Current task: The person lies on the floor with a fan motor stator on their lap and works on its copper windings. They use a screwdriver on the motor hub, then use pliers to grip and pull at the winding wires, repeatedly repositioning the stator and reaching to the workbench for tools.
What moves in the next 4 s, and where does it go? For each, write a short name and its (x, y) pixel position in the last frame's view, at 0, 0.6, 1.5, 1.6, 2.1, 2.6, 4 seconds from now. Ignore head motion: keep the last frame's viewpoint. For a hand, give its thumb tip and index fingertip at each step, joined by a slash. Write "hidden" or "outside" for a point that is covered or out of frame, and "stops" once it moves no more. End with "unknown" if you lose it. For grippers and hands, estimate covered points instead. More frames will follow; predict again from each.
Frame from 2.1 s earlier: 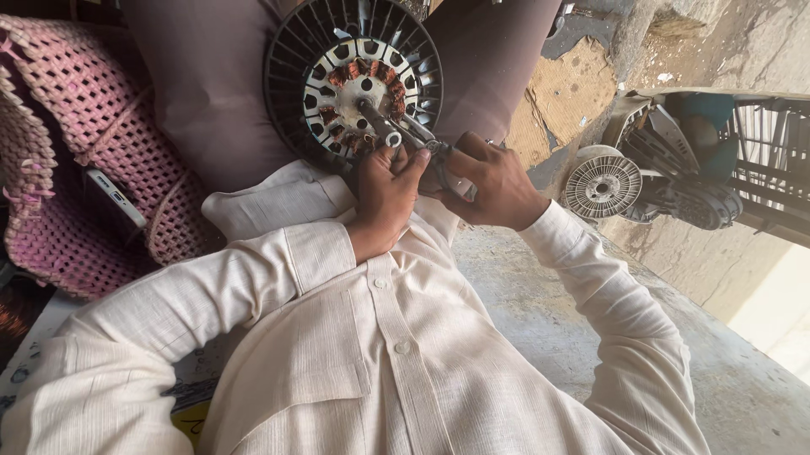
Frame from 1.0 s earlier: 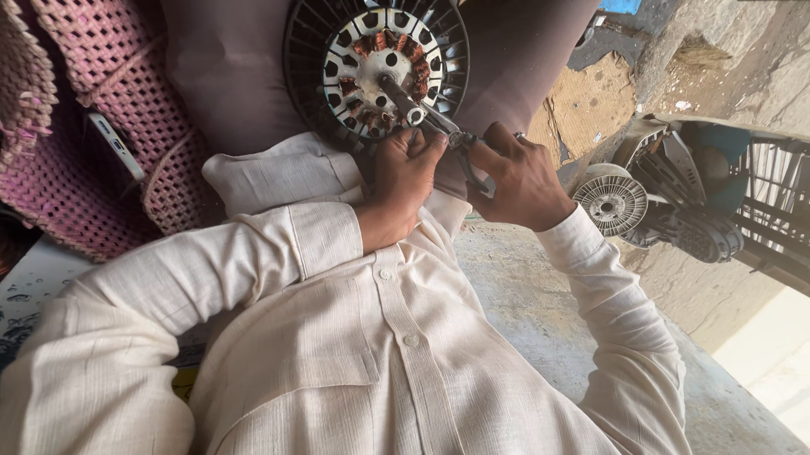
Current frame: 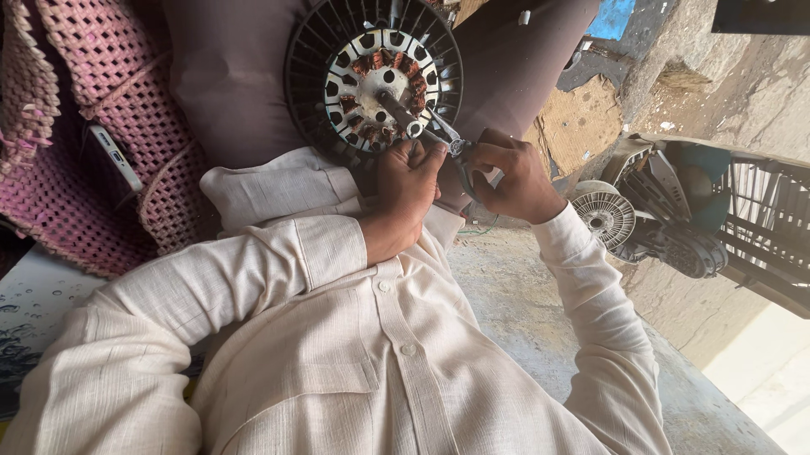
needle-nose pliers: (457, 148) (457, 141) (453, 140) (450, 140) stops
left hand: (445, 144)/(420, 171) (444, 140)/(420, 168) (406, 149)/(415, 13) (402, 129)/(410, 27) (421, 114)/(415, 35) (425, 112)/(426, 54) (455, 98)/(428, 69)
right hand: (479, 174)/(475, 167) (470, 176)/(477, 137) (467, 172)/(476, 129) (466, 172)/(475, 130) (451, 189)/(454, 136) (454, 155)/(459, 120) (457, 184)/(472, 145)

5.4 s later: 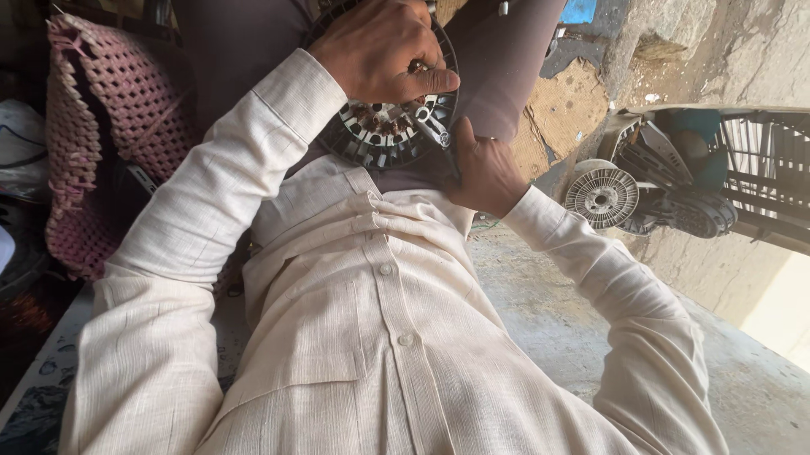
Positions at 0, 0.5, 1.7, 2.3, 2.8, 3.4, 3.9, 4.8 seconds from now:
needle-nose pliers: (443, 138) (443, 141) (480, 127) (466, 126) (458, 130) (444, 125) (460, 127) (449, 129)
left hand: (458, 99)/(421, 81) (462, 99)/(435, 70) (427, 124)/(429, 35) (453, 102)/(441, 27) (458, 102)/(444, 25) (444, 71)/(435, 17) (458, 81)/(442, 30) (457, 93)/(448, 34)
right hand: (446, 175)/(461, 134) (448, 184)/(444, 148) (496, 161)/(494, 125) (485, 164)/(485, 123) (469, 170)/(479, 127) (446, 170)/(446, 129) (472, 164)/(484, 124) (455, 166)/(447, 125)

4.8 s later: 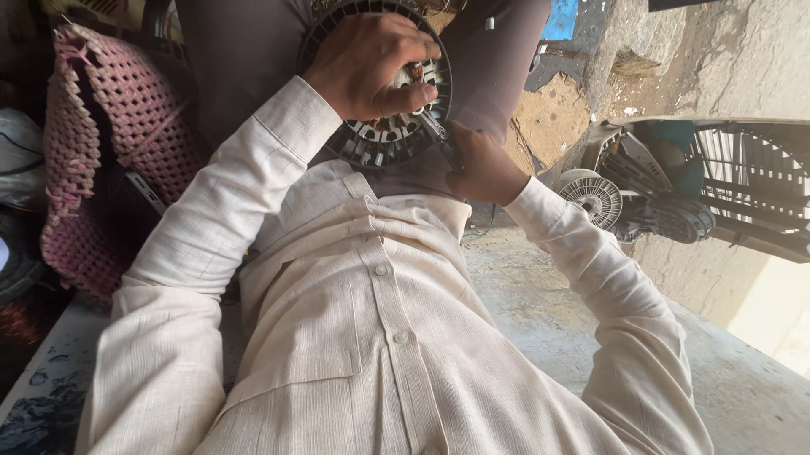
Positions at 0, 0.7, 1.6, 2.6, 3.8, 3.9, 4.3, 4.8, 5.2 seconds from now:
needle-nose pliers: (442, 136) (477, 121) (506, 137) (485, 150) (478, 175) (474, 175) (451, 166) (437, 159) (447, 157)
left hand: (451, 99)/(441, 45) (432, 83)/(441, 30) (447, 136)/(434, 35) (412, 147)/(377, 43) (467, 175)/(472, 164) (463, 174)/(472, 164) (421, 148)/(454, 158) (414, 139)/(434, 136) (428, 156)/(437, 147)
right hand: (448, 172)/(440, 133) (466, 145)/(460, 120) (484, 187)/(502, 168) (472, 202)/(486, 183) (478, 212)/(472, 181) (496, 201)/(482, 177) (490, 177)/(490, 165) (452, 174)/(467, 168) (458, 175)/(469, 175)

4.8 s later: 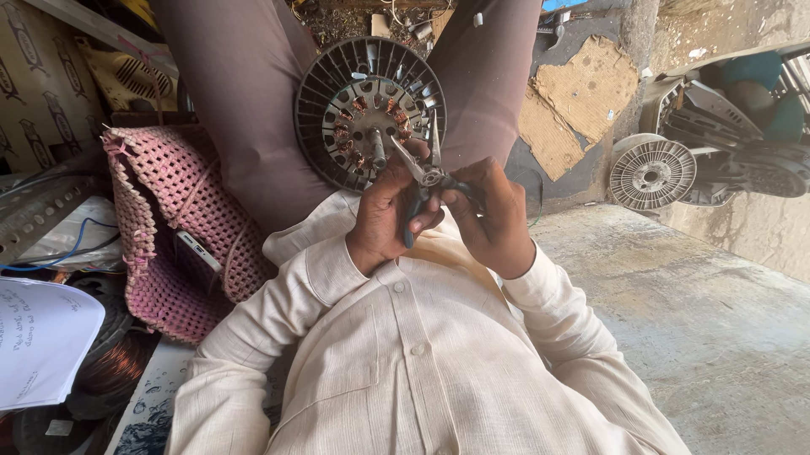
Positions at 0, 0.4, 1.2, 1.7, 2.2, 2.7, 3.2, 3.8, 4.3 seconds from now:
needle-nose pliers: (430, 177) (439, 174) (445, 175) (448, 174) (450, 172) (465, 164) (495, 176) (467, 155) (470, 148)
left hand: (404, 162)/(424, 154) (420, 176)/(430, 164) (433, 178)/(438, 173) (436, 180)/(443, 171) (439, 173)/(448, 171) (454, 168)/(463, 162) (420, 219)/(414, 179) (415, 160)/(409, 72) (415, 152)/(414, 69)
right hand: (447, 189)/(460, 180) (451, 189)/(464, 187) (454, 193)/(468, 184) (456, 190)/(469, 192) (453, 190)/(465, 189) (482, 213)/(466, 201) (512, 219)/(500, 211) (487, 192)/(482, 177) (492, 190)/(486, 173)

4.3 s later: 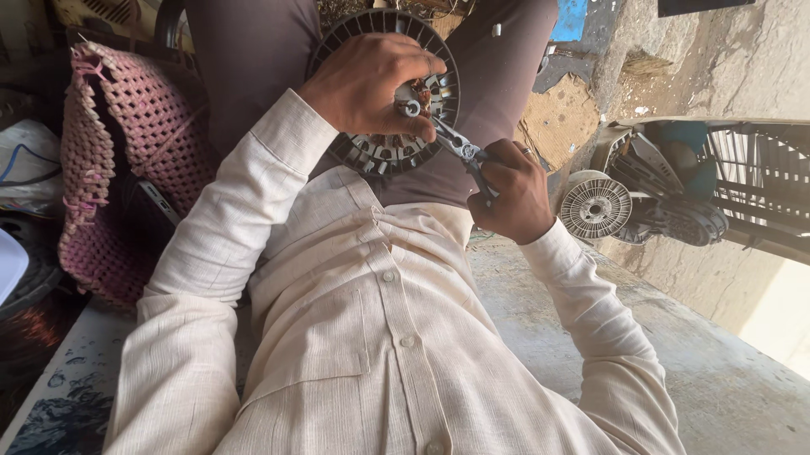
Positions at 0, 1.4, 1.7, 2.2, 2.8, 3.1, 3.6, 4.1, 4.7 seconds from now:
fan motor stator with black ribbed housing: (392, 101) (391, 101) (389, 104) (384, 99) (390, 99) (389, 96) (388, 92) (386, 95) (376, 95)
needle-nose pliers: (470, 153) (431, 157) (423, 139) (456, 139) (459, 143) (458, 131) (444, 133) (445, 139) (443, 104)
left hand: (431, 146)/(435, 65) (435, 151)/(433, 71) (420, 151)/(435, 69) (435, 122)/(459, 54) (435, 143)/(446, 60) (436, 141)/(445, 60) (431, 134)/(436, 61) (415, 149)/(430, 72) (427, 105)/(442, 44)
right hand: (483, 196)/(480, 179) (443, 191)/(432, 172) (444, 172)/(441, 147) (480, 177)/(478, 148) (485, 191)/(485, 157) (492, 176)/(488, 145) (471, 173)/(474, 149) (469, 183)/(459, 162) (469, 119)/(465, 94)

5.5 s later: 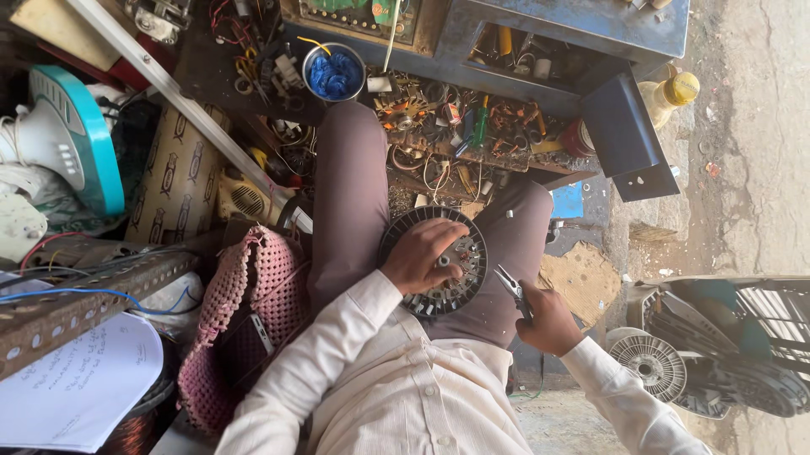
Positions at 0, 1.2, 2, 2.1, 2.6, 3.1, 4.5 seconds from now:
needle-nose pliers: (516, 292) (500, 294) (491, 303) (488, 304) (491, 304) (483, 292) (488, 303)
left hand: (464, 276)/(468, 227) (466, 300)/(481, 242) (470, 297)/(477, 246) (471, 296)/(476, 247) (471, 300)/(474, 245) (475, 305)/(479, 243) (479, 296)/(472, 244)
right hand: (525, 319)/(523, 299) (539, 322)/(521, 300) (518, 334)/(516, 311) (517, 343)/(515, 318) (510, 339)/(501, 320) (500, 307)/(488, 285) (519, 341)/(515, 316)

